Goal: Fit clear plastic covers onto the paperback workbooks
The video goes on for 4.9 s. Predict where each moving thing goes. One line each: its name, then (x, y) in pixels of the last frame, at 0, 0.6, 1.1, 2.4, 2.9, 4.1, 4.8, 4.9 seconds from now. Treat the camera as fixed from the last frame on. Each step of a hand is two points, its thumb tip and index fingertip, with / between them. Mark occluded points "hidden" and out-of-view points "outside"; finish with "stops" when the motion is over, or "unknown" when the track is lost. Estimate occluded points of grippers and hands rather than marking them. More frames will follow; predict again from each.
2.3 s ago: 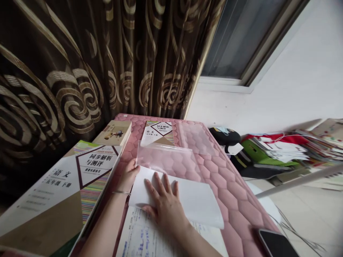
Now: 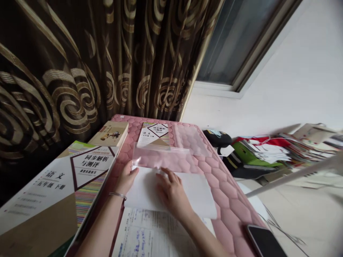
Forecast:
clear plastic book cover: (162, 159) (161, 161) (162, 167) stops
left hand: (141, 168)/(140, 161) (143, 168)/(140, 160) (138, 173)/(134, 165) (135, 177)/(139, 180) (134, 175)/(139, 178) (134, 177)/(139, 179) (135, 175)/(138, 175) (135, 175)/(138, 175)
right hand: (160, 184)/(157, 174) (193, 171)/(193, 166) (194, 179)/(194, 171) (196, 183)/(201, 191) (195, 181)/(198, 188) (194, 178)/(199, 186) (195, 181)/(199, 187) (194, 181)/(199, 188)

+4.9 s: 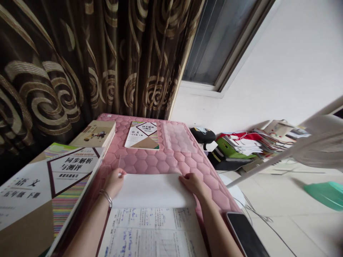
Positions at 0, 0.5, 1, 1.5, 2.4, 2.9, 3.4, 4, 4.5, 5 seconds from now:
clear plastic book cover: (151, 165) (150, 161) (151, 156) (153, 154) (153, 155) (151, 162) stops
left hand: (122, 176)/(125, 175) (122, 172)/(125, 172) (124, 168)/(124, 168) (124, 167)/(124, 167) (125, 168)/(123, 167) (126, 173)/(126, 172) (125, 173)/(126, 175) (126, 173)/(133, 173) stops
right hand: (181, 177)/(185, 183) (181, 172)/(182, 177) (182, 171)/(187, 177) (183, 170)/(185, 167) (184, 169)/(187, 173) (180, 173)/(185, 170) (182, 174)/(184, 169) (183, 179)/(177, 176) (184, 176)/(176, 173) (182, 174)/(176, 168)

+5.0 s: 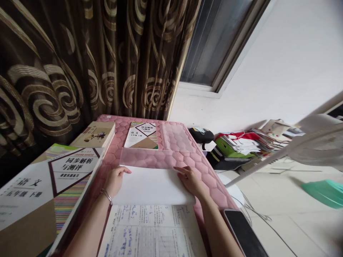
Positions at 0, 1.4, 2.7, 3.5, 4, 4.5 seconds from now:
clear plastic book cover: (150, 159) (149, 159) (151, 152) (151, 161) (152, 160) (152, 154)
left hand: (124, 172)/(130, 173) (126, 171)/(133, 167) (124, 168)/(132, 165) (122, 171)/(119, 167) (124, 173)/(124, 175) (123, 169)/(123, 170)
right hand: (180, 173)/(174, 167) (162, 163)/(162, 165) (184, 172)/(185, 179) (182, 174)/(183, 179) (183, 172)/(183, 175) (180, 170)/(185, 179)

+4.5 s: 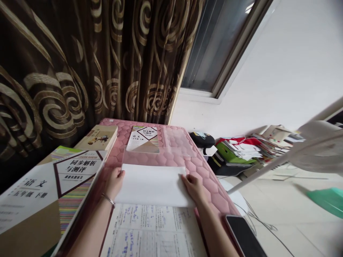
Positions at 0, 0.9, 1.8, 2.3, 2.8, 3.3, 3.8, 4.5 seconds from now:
left hand: (125, 171)/(125, 172) (125, 171)/(124, 172) (125, 171)/(122, 179) stops

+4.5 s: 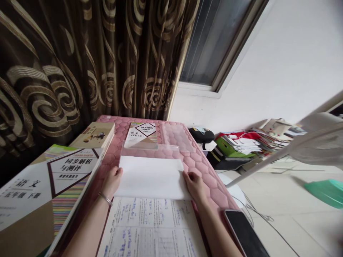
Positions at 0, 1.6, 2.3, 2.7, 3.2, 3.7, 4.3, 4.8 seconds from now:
clear plastic book cover: (151, 151) (152, 153) (151, 159) (151, 161) (152, 163) (152, 164) (152, 158) (152, 158)

